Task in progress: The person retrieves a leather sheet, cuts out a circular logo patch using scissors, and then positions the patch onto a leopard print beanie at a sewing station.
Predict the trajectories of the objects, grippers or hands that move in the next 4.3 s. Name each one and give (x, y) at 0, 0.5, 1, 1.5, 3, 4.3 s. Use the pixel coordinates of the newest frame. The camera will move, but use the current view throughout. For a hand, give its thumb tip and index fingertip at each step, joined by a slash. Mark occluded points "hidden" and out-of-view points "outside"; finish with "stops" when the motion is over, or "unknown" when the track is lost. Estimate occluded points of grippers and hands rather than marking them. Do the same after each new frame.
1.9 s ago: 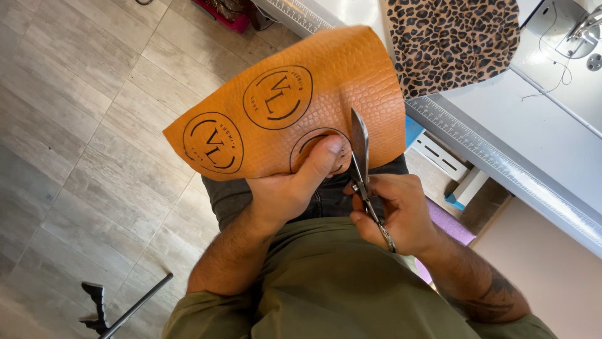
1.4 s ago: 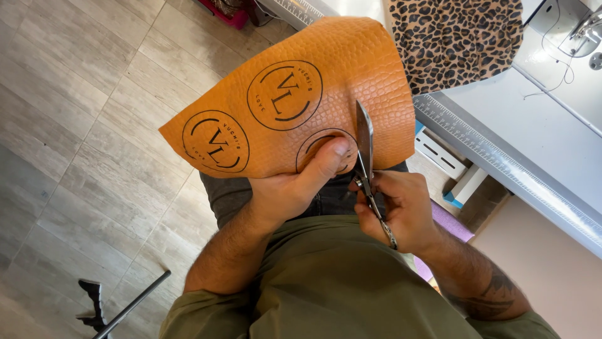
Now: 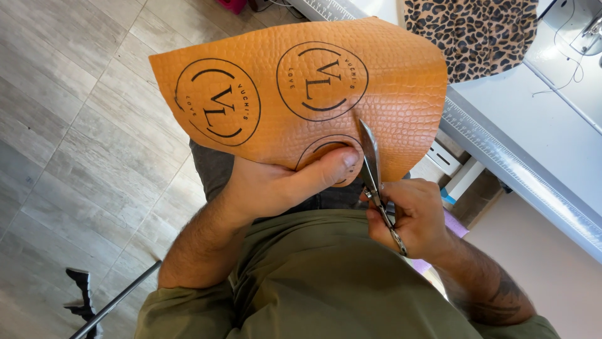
orange leather sheet with logos: (312, 99) (342, 99) (319, 83) (317, 86) (310, 84) (337, 87)
large metal scissors with black handles: (374, 186) (372, 180) (363, 178) (363, 176) (360, 180) (361, 175)
round leather logo patch: (330, 160) (333, 144) (329, 145) (330, 148) (318, 154) (328, 150)
left hand: (334, 153)/(344, 122) (333, 139)/(336, 120) (339, 136)/(332, 135) (343, 139)/(332, 120) (337, 143)/(325, 146) (339, 131)/(333, 143)
right hand: (364, 211)/(370, 206) (355, 209)/(364, 208) (346, 213)/(356, 206) (344, 206)/(357, 202) (350, 203)/(360, 204) (352, 214)/(350, 201)

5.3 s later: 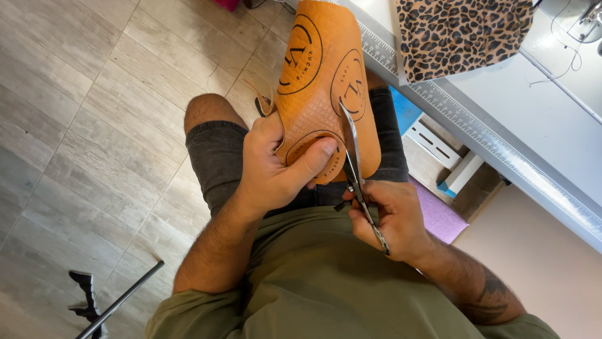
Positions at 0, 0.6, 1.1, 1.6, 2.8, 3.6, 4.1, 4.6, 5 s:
orange leather sheet with logos: (327, 87) (333, 88) (336, 95) (345, 84) (341, 82) (337, 83) (339, 88) (339, 94) (342, 74)
large metal scissors with black handles: (356, 179) (355, 187) (355, 196) (354, 179) (357, 180) (357, 180) (355, 185) (352, 187) (350, 169)
round leather logo patch: (315, 157) (311, 164) (306, 172) (317, 145) (317, 154) (315, 158) (309, 161) (304, 163) (313, 134)
left hand: (329, 139)/(319, 145) (328, 149)/(319, 147) (326, 156)/(320, 148) (322, 119)/(326, 110) (324, 134)/(319, 94) (326, 142)/(314, 99) (322, 149)/(312, 99) (318, 150)/(322, 105) (326, 133)/(331, 117)
right hand: (348, 210)/(355, 208) (350, 214)/(355, 208) (350, 221)/(356, 213) (339, 208)/(346, 203) (348, 208)/(355, 206) (350, 210)/(347, 198) (356, 214)/(351, 203) (353, 214)/(350, 203) (334, 205)/(338, 199)

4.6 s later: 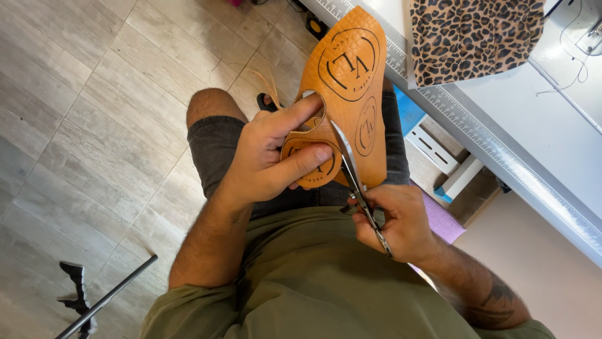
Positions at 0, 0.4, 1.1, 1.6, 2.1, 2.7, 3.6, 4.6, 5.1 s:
orange leather sheet with logos: (350, 94) (355, 74) (360, 91) (380, 101) (381, 101) (387, 115) (386, 126) (382, 121) (381, 131)
large metal scissors with black handles: (356, 188) (355, 170) (351, 174) (353, 171) (353, 171) (355, 176) (357, 181) (354, 169) (354, 174)
round leather logo patch: (311, 162) (322, 133) (318, 122) (322, 134) (321, 138) (320, 147) (319, 149) (318, 141) (312, 145)
left hand: (326, 150)/(332, 104) (336, 132)/(340, 116) (328, 105)/(326, 117) (337, 116)/(337, 130) (332, 123)/(334, 129) (333, 131)/(334, 131) (336, 137)/(340, 135) (337, 131)/(337, 137) (333, 138)/(335, 139)
right hand: (356, 215)/(353, 203) (337, 205)/(341, 199) (346, 219)/(342, 207) (340, 208)/(338, 193) (340, 204)/(340, 192) (344, 207)/(346, 201) (346, 212)/(350, 205) (339, 201)/(347, 199) (341, 204)/(350, 201)

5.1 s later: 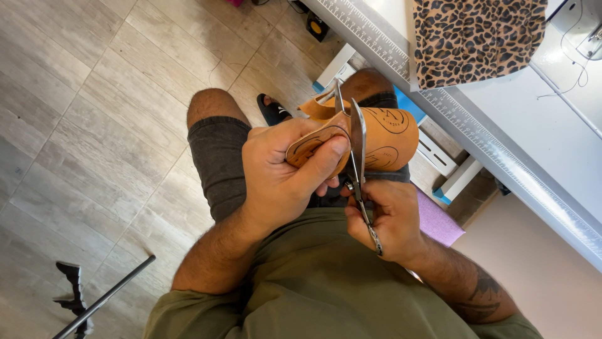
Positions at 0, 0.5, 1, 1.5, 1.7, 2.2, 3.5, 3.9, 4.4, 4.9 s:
orange leather sheet with logos: (386, 136) (383, 135) (381, 134) (377, 134) (376, 135) (376, 141) (368, 131) (373, 145) (369, 143) (360, 141)
round leather logo patch: (317, 149) (316, 151) (316, 147) (312, 155) (311, 157) (315, 154) (314, 151) (317, 155) (314, 157) (309, 165)
left hand: (338, 142)/(340, 144) (341, 144)/(345, 141) (342, 140)/(343, 142) (336, 147)/(339, 146) (336, 148)/(338, 146) (336, 140)/(340, 148) (334, 139)/(337, 136) (337, 140)/(336, 152) (334, 142)/(332, 155) (331, 150)/(322, 168)
right hand: (344, 207)/(353, 204) (340, 211)/(351, 205) (340, 207)/(355, 197) (342, 204)/(353, 203) (346, 205)/(354, 203) (343, 206)/(354, 201) (341, 211)/(340, 197) (348, 209)/(347, 196) (352, 207)/(350, 197) (355, 212)/(353, 203)

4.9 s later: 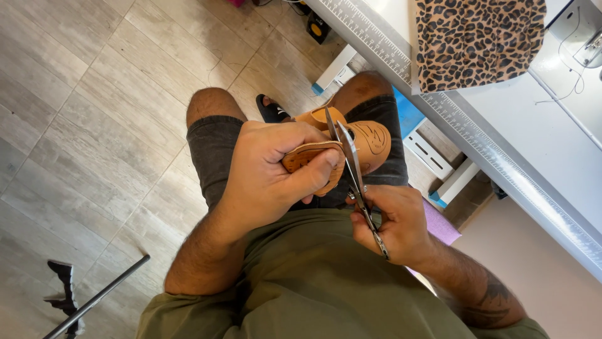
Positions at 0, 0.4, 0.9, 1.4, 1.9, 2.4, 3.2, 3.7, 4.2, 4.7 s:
orange leather sheet with logos: (365, 141) (355, 130) (363, 113) (374, 140) (371, 134) (359, 116) (369, 128) (370, 141) (353, 131) (355, 129)
large metal scissors with black handles: (357, 185) (355, 187) (354, 175) (359, 170) (360, 174) (362, 179) (361, 174) (361, 179) (365, 179) (367, 183)
round leather logo patch: (313, 165) (313, 166) (320, 143) (324, 148) (322, 152) (326, 153) (322, 153) (322, 155) (327, 158) (331, 160)
left hand: (336, 150)/(326, 168) (337, 154)/(333, 165) (337, 131)/(342, 134) (344, 137)/(346, 141) (342, 139)/(347, 145) (347, 144)/(351, 147) (342, 144)/(345, 151) (346, 149)/(346, 155) (349, 147)/(348, 152) (351, 150)/(353, 151)
right hand: (355, 213)/(353, 204) (354, 216)/(351, 205) (343, 211)/(343, 198) (349, 207)/(352, 200) (354, 207)/(355, 203) (353, 213)/(352, 204) (354, 206)/(354, 200) (359, 210)/(356, 202) (356, 210)/(356, 198) (363, 212)/(358, 202)

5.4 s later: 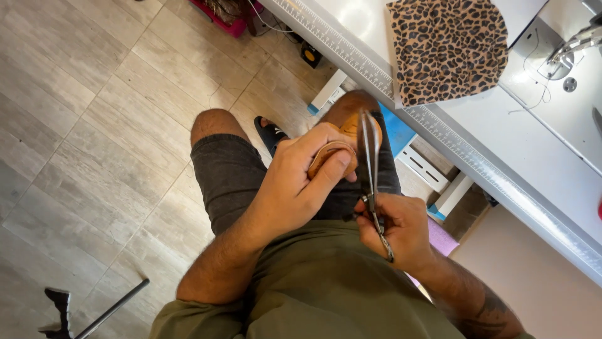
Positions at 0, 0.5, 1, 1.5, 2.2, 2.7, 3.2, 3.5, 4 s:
large metal scissors with black handles: (370, 188) (467, 219) outside outside stops
round leather logo patch: (331, 160) (326, 139) (285, 113) (303, 99) (356, 145) (371, 153) (375, 161) (379, 165) (389, 159)
left hand: (347, 153)/(356, 154) (334, 128)/(335, 139) (282, 93)/(290, 107) (299, 83)/(303, 110) (359, 124)/(356, 143) (374, 137)/(374, 140) (390, 144)/(386, 160) (390, 143)/(376, 178) (385, 156)/(379, 174)
right hand: (362, 219)/(360, 212) (435, 256)/(469, 210) (442, 14)/outside (399, 22)/(394, 15) (390, 155)/(394, 154) (390, 177)/(398, 177) (388, 183)/(398, 182) (407, 143)/(410, 146) (410, 158)/(405, 157)

